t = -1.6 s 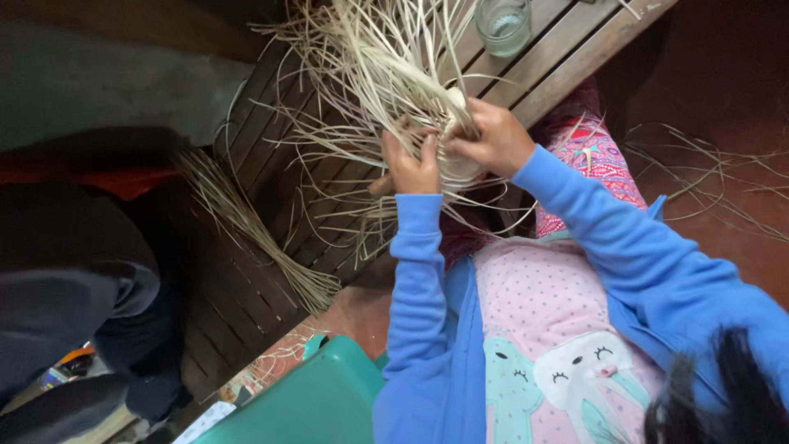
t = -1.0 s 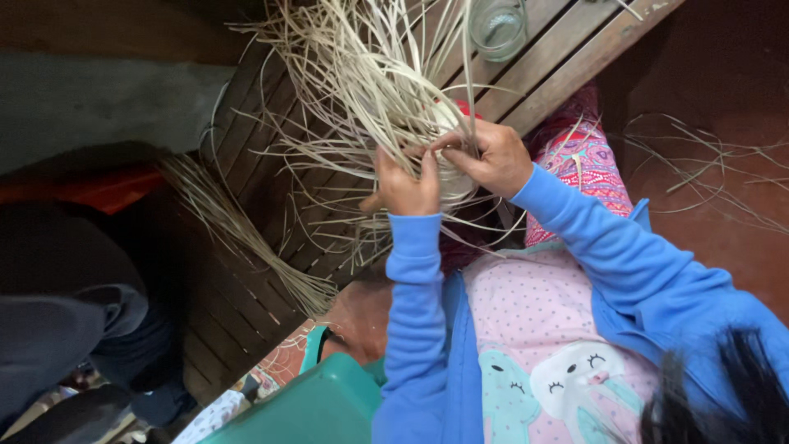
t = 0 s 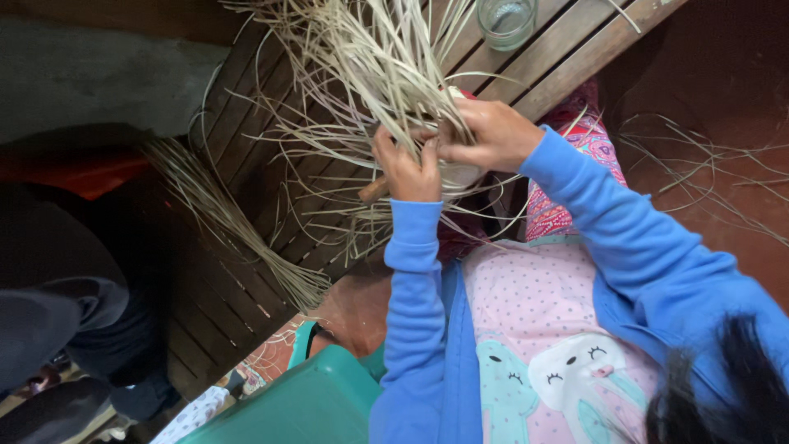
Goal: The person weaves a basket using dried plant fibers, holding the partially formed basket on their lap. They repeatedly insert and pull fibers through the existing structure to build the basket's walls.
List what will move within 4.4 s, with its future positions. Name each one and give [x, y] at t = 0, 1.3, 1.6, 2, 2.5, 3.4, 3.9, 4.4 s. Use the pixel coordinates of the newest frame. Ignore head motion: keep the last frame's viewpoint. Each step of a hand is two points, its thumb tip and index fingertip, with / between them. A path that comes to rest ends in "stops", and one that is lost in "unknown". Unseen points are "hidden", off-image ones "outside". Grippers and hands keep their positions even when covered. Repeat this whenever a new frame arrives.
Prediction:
left hand: [436, 141]/[416, 127] [444, 137]/[393, 118] [445, 133]/[397, 117] [438, 137]/[418, 131] [442, 136]/[427, 132] [446, 135]/[426, 129] [442, 128]/[416, 121] [427, 119]/[408, 122]
right hand: [436, 157]/[446, 138] [459, 158]/[464, 151] [448, 139]/[453, 129] [434, 124]/[438, 116] [454, 138]/[463, 131] [443, 120]/[452, 115] [453, 172]/[459, 150] [669, 186]/[744, 146]

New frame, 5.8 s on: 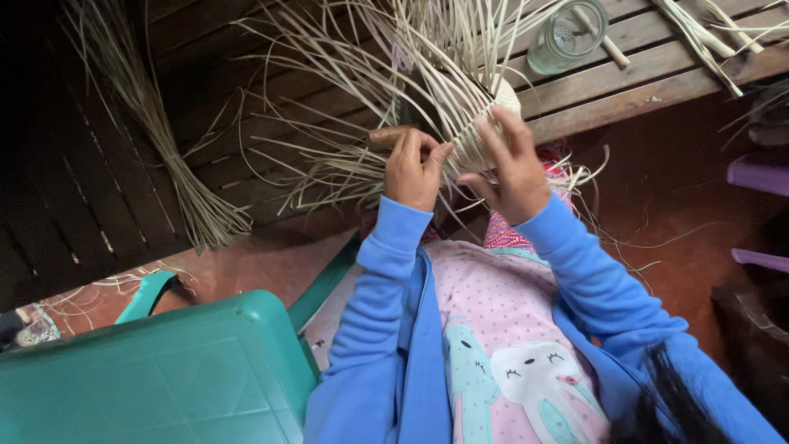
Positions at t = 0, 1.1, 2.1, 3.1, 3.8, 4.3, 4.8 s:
left hand: [453, 143]/[432, 144] [435, 152]/[436, 152] [426, 156]/[429, 155] [443, 143]/[431, 149] [435, 149]/[429, 154] stops
right hand: [456, 175]/[476, 119] [497, 136]/[508, 107] [411, 205]/[404, 187] [465, 157]/[463, 146] [472, 140]/[448, 136] [629, 40]/[638, 22] [499, 81]/[499, 73]

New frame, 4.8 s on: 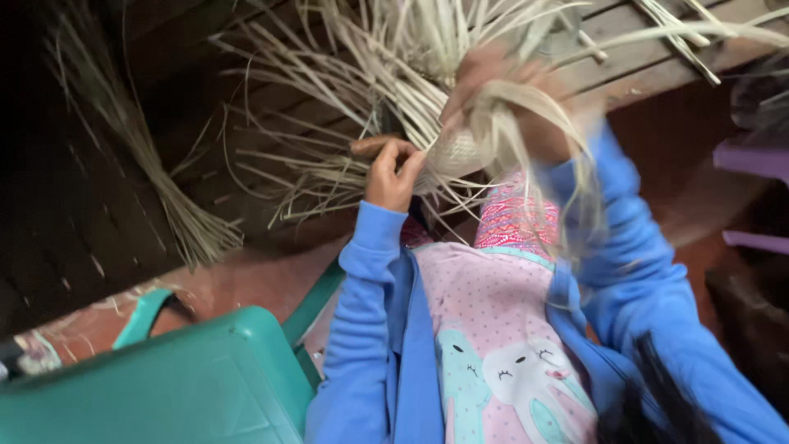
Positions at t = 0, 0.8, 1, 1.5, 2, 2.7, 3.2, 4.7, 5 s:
partly woven straw basket on a wooden mold: [450, 133] [445, 135] [436, 136] [440, 131] [446, 127] [462, 124] [464, 116] [453, 114] [446, 124]
left hand: [420, 156]/[414, 159] [420, 162]/[413, 166] [420, 160]/[415, 157] [425, 155]/[415, 146] [423, 155]/[416, 147] [431, 154]/[426, 142] [430, 150]/[432, 142] [436, 142]/[416, 107] [449, 130]/[436, 122]
right hand: [479, 87]/[478, 79] [440, 156]/[439, 131] [426, 154]/[420, 139] [439, 167]/[429, 161] [443, 176]/[437, 165] [465, 167]/[454, 163] [470, 156]/[450, 139] [449, 123]/[442, 117] [445, 120]/[456, 117]

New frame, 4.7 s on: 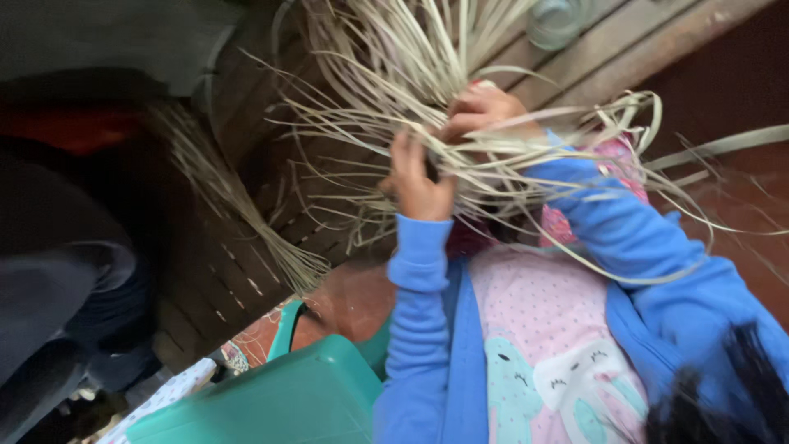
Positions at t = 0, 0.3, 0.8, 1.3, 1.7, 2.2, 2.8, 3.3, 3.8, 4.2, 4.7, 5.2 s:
partly woven straw basket on a wooden mold: [456, 130] [451, 141] [457, 150] [457, 148] [456, 148] [458, 157] [459, 148] [459, 146] [461, 139] [465, 139] stops
left hand: [449, 158]/[421, 131] [453, 148]/[441, 142] [444, 142]/[431, 134] [439, 180]/[415, 156] [445, 191]/[439, 191] [434, 192]/[429, 174] [441, 160]/[434, 152] [445, 154]/[436, 149] [454, 156]/[420, 124] [460, 145]/[411, 107] [448, 147]/[444, 125] [450, 145]/[446, 123]
right hand: [449, 144]/[444, 136] [449, 138]/[462, 129] [453, 134]/[457, 125] [454, 128]/[453, 121] [451, 132]/[452, 124] [451, 132]/[453, 130] [451, 135]/[459, 130] [463, 141]/[462, 134] [480, 148]/[461, 140] [466, 128]/[460, 121] [480, 155]/[474, 154] [459, 130]/[458, 121]

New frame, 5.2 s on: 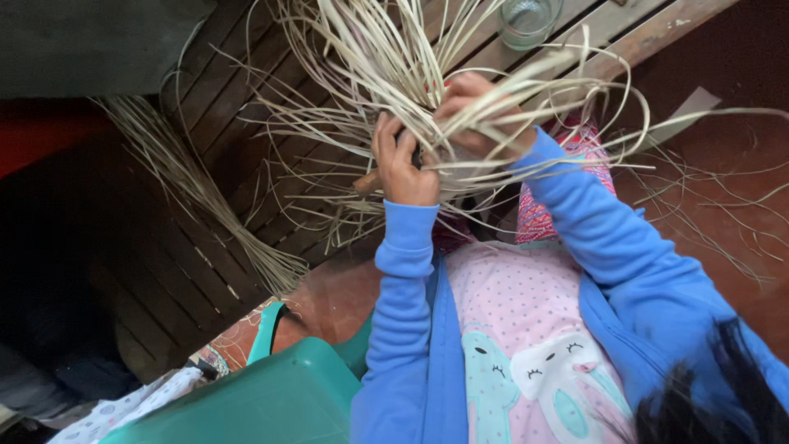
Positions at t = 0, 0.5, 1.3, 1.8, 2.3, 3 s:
left hand: [428, 145]/[423, 123] [427, 148]/[408, 113] [441, 130]/[431, 118] [433, 130]/[422, 111] [433, 126]/[429, 114] [435, 127]/[434, 115]
right hand: [437, 130]/[435, 122] [432, 122]/[435, 109] [437, 116]/[440, 105] [463, 100]/[462, 97] [445, 113]/[443, 101] [453, 108]/[456, 94]

